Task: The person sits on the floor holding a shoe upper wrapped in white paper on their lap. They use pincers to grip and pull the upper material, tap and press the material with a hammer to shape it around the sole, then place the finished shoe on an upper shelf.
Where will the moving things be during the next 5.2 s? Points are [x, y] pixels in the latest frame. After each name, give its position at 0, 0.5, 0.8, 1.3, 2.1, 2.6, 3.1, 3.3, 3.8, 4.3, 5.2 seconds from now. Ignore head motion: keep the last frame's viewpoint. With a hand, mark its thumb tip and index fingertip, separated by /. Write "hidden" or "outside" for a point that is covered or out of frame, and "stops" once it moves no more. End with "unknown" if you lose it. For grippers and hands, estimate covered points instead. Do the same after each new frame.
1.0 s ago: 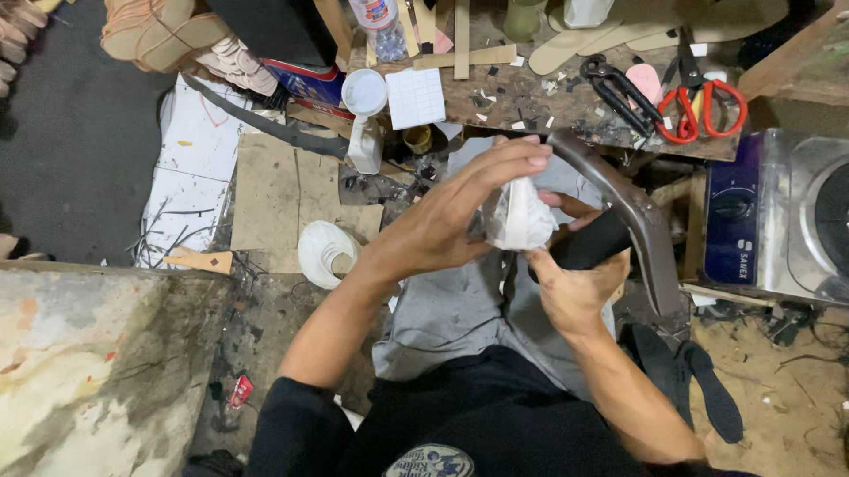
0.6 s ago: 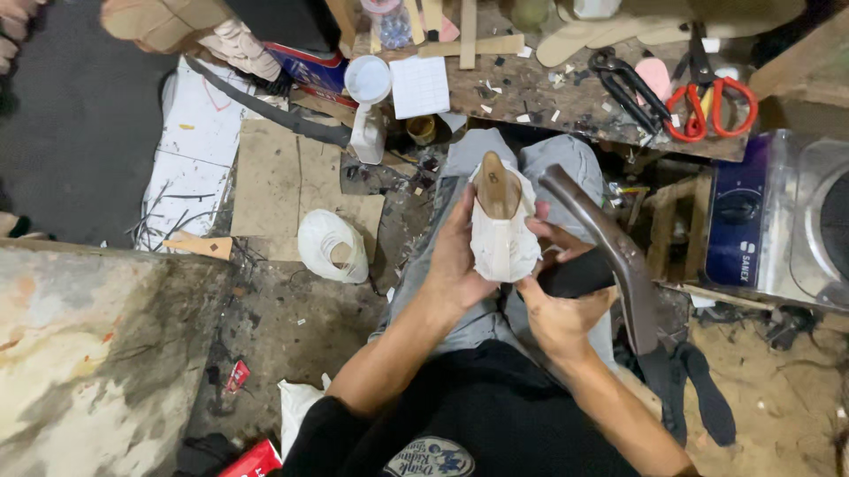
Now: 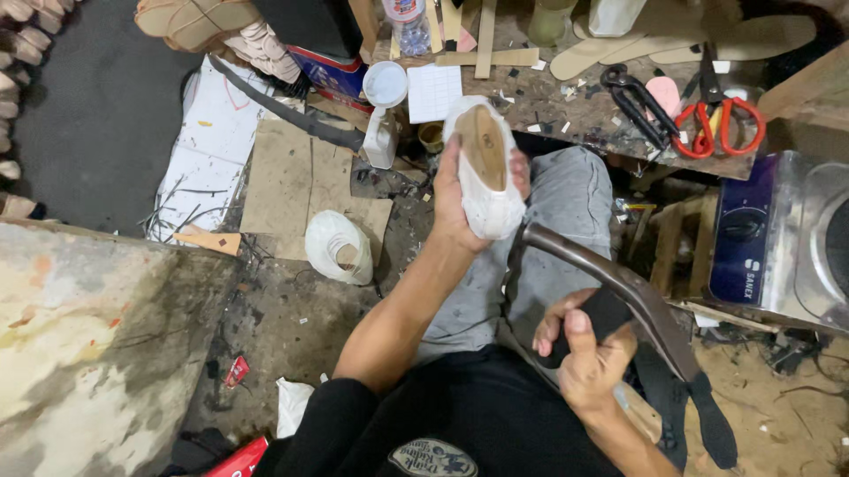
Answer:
white shoe upper on wooden last: [483, 167] [463, 158] [459, 145] [453, 155] [499, 177] [515, 189] [560, 139] [547, 146] [531, 172] [508, 174] [507, 172]
curved metal hammer with black handle: [616, 295] [593, 260] [664, 282] [578, 390] [557, 399] stops
left hand: [456, 134]/[512, 137] [428, 130]/[481, 133] [428, 155]/[455, 133] [416, 133]/[462, 122] [453, 158]/[514, 148] [469, 168]/[515, 155] [490, 169]/[512, 172] [483, 181]/[498, 202] [489, 164]/[514, 157] [516, 164]/[510, 125] [520, 233]/[481, 171]
right hand: [579, 315]/[572, 308] [567, 286]/[556, 294] [621, 301]/[598, 297] [593, 371]/[599, 364] [504, 255]/[562, 184] [507, 243]/[550, 191] [555, 228]/[565, 201] [544, 231]/[558, 209] [555, 245]/[543, 218] [556, 241]/[543, 230] [525, 315]/[532, 281]

